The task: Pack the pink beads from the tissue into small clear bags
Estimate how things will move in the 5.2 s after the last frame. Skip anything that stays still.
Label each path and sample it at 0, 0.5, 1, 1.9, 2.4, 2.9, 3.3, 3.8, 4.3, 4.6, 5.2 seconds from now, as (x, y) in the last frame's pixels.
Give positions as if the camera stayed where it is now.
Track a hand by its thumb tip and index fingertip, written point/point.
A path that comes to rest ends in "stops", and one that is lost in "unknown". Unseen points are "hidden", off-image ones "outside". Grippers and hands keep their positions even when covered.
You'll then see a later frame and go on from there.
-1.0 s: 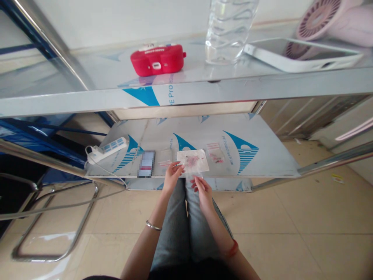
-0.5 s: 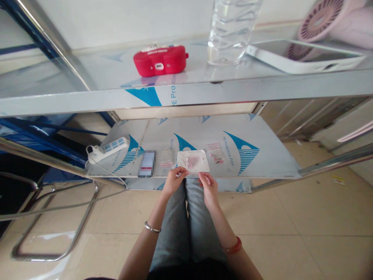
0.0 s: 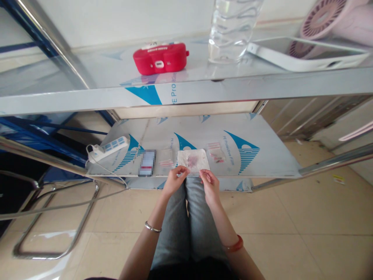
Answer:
small clear zip bag: (194, 162) (193, 163) (192, 162) (183, 170) (174, 168) (165, 156) stops
small clear zip bag: hidden hidden hidden hidden hidden hidden hidden hidden (216, 154) (217, 155) (198, 164)
left hand: (189, 171)/(189, 173) (191, 172)/(191, 175) (191, 172)/(192, 174) (184, 175)/(185, 179) (175, 169)/(176, 173) (166, 162)/(162, 164) (163, 162)/(159, 159) (166, 163)/(161, 158) (180, 165)/(178, 161) (183, 166)/(182, 162) (192, 163)/(191, 162)
right hand: (200, 171)/(200, 172) (197, 172)/(197, 173) (195, 170)/(195, 171) (186, 175)/(186, 177) (179, 168)/(179, 171) (172, 162)/(171, 165) (171, 160)/(172, 157) (180, 156)/(181, 154) (218, 158)/(223, 158) (218, 159)/(224, 161) (201, 171)/(204, 171)

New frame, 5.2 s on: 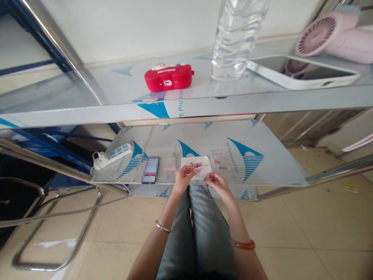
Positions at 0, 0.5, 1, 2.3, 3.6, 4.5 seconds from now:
small clear zip bag: (202, 172) (196, 177) (197, 181) (194, 180) stops
left hand: (196, 171)/(195, 170) (196, 176)/(195, 177) (200, 182)/(196, 185) (194, 178)/(194, 185) (188, 181)/(193, 177) (189, 183)/(195, 183)
right hand: (205, 179)/(208, 179) (201, 173)/(199, 180) (199, 178)/(198, 181) (194, 180)/(193, 184) (197, 181)/(196, 185) (194, 177)/(192, 184)

